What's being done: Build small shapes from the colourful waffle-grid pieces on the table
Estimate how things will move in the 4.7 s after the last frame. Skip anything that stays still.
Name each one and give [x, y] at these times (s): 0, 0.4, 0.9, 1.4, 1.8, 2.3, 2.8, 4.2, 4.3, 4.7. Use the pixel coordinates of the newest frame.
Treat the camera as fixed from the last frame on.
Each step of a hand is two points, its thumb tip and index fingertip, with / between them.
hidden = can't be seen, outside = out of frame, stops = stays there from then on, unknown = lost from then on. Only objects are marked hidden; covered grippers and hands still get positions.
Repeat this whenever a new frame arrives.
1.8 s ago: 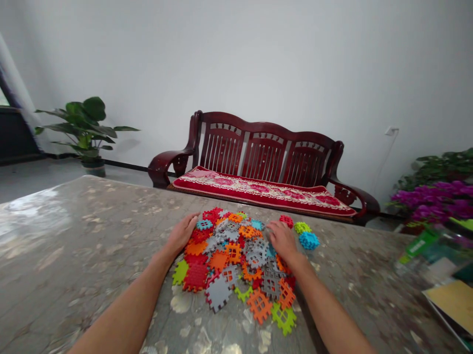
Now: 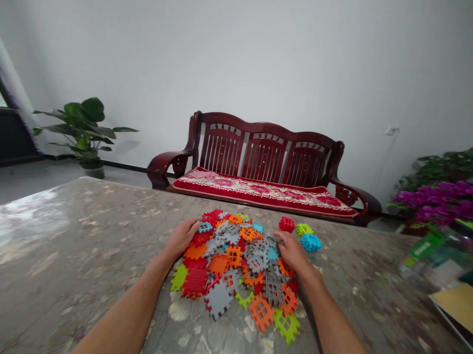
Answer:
grey waffle piece: [272, 242] [272, 240] [288, 239] [286, 238] [287, 239] [285, 237] [288, 239] stops
right hand: [282, 246]/[272, 235] [278, 245]/[273, 244] [298, 243]/[288, 234] [284, 242]/[291, 238] [290, 245]/[291, 237] [284, 239]/[289, 232] [290, 243]/[292, 235] [268, 248]/[267, 248] stops

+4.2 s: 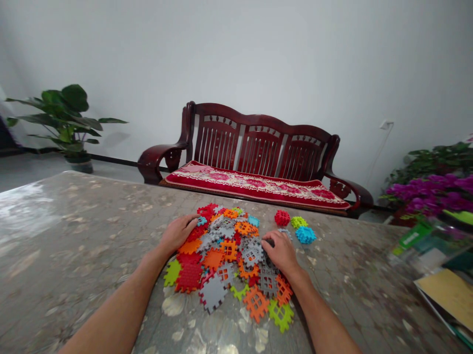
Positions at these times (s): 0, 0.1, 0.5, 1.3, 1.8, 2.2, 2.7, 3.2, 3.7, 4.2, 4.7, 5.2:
grey waffle window piece: [252, 254] [252, 254] [252, 254] [252, 254] [252, 254] [252, 254] [252, 254] [252, 254] [252, 254] [251, 253] [283, 234] [291, 247]
right hand: [264, 241]/[263, 241] [262, 241]/[261, 239] [264, 243]/[259, 242] [267, 237]/[262, 232] [266, 244]/[257, 233] [264, 245]/[255, 237] [270, 229]/[268, 221] [276, 323]/[274, 258] [260, 292]/[264, 248] [251, 261]/[245, 247] [285, 233]/[281, 225] [299, 246]/[290, 237]

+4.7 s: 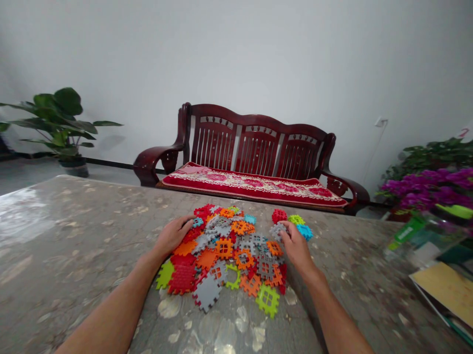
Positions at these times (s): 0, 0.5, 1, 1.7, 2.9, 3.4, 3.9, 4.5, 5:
grey waffle window piece: [279, 232] [287, 246] [289, 247] [289, 249] [281, 232] stops
right hand: [281, 232]/[278, 223] [297, 244]/[287, 235] [294, 258]/[288, 245] [293, 257]/[289, 247] [286, 237]/[280, 220] [283, 241]/[277, 223] [279, 238]/[278, 224] [272, 247]/[267, 237] [279, 249]/[275, 242]

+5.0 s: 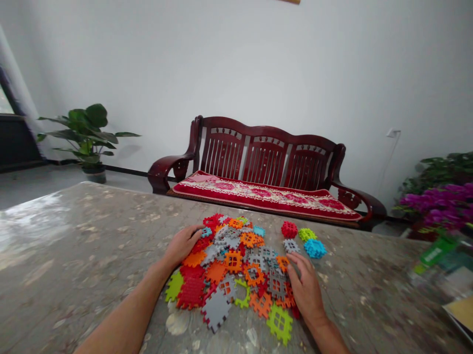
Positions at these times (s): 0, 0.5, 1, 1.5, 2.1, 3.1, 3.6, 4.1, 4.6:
pile of colourful waffle pieces: [233, 266] [232, 267] [229, 268] [224, 270] [222, 268] [227, 272] stops
light blue waffle piece: [206, 232] [206, 232] [204, 232] [202, 233] [203, 233] [203, 237] [193, 226] stops
left hand: [202, 231]/[206, 228] [202, 231]/[206, 228] [200, 228]/[203, 225] [198, 227]/[202, 225] [202, 231]/[205, 228] [205, 235]/[207, 231] [193, 223]/[191, 218] [188, 229]/[193, 222] [219, 240]/[221, 228]
right hand: [291, 265]/[286, 257] [282, 268]/[278, 260] [271, 269]/[266, 257] [272, 265]/[264, 256] [281, 263]/[279, 254] [274, 265]/[269, 259] [275, 265]/[270, 260] [280, 264]/[276, 256] [279, 267]/[273, 260]

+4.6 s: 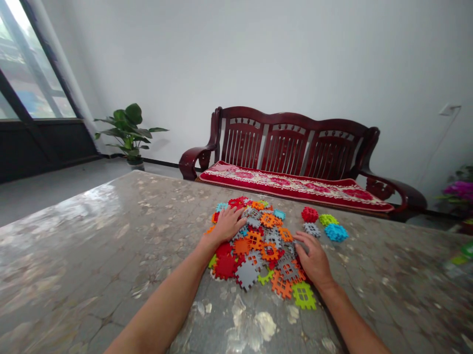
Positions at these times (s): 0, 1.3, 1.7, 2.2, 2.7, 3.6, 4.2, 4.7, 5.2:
light blue waffle piece: [222, 206] [224, 209] [212, 204] stops
red waffle piece: hidden [221, 216] [208, 209] stops
left hand: [244, 218]/[245, 209] [220, 223]/[222, 210] [210, 216]/[209, 206] [222, 228]/[220, 225] [213, 221]/[218, 219] [233, 228]/[243, 229] [256, 277]/[264, 246] [243, 264]/[256, 256] [233, 228]/[241, 218]

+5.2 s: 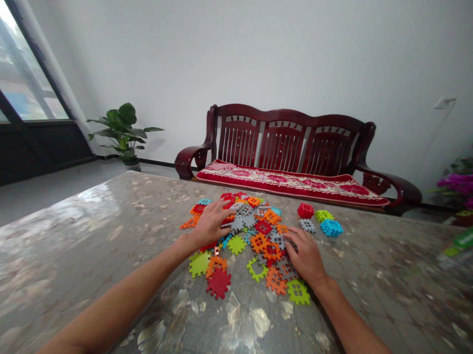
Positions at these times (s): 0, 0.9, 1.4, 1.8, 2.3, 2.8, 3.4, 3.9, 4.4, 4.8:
lime green waffle piece with round hole: [258, 267] [257, 272] [285, 231] [300, 234] [296, 234] [308, 243] [313, 248] [328, 209] [325, 211] [324, 213]
left hand: [228, 226]/[236, 216] [196, 203]/[195, 198] [200, 209]/[201, 208] stops
right hand: [289, 242]/[282, 236] [254, 263]/[247, 265] [288, 226]/[285, 217] [313, 235]/[304, 224] [303, 241]/[292, 227] [313, 252]/[304, 237] [323, 256]/[306, 239] [333, 216]/[329, 201] [332, 217]/[322, 203] [333, 212]/[325, 201]

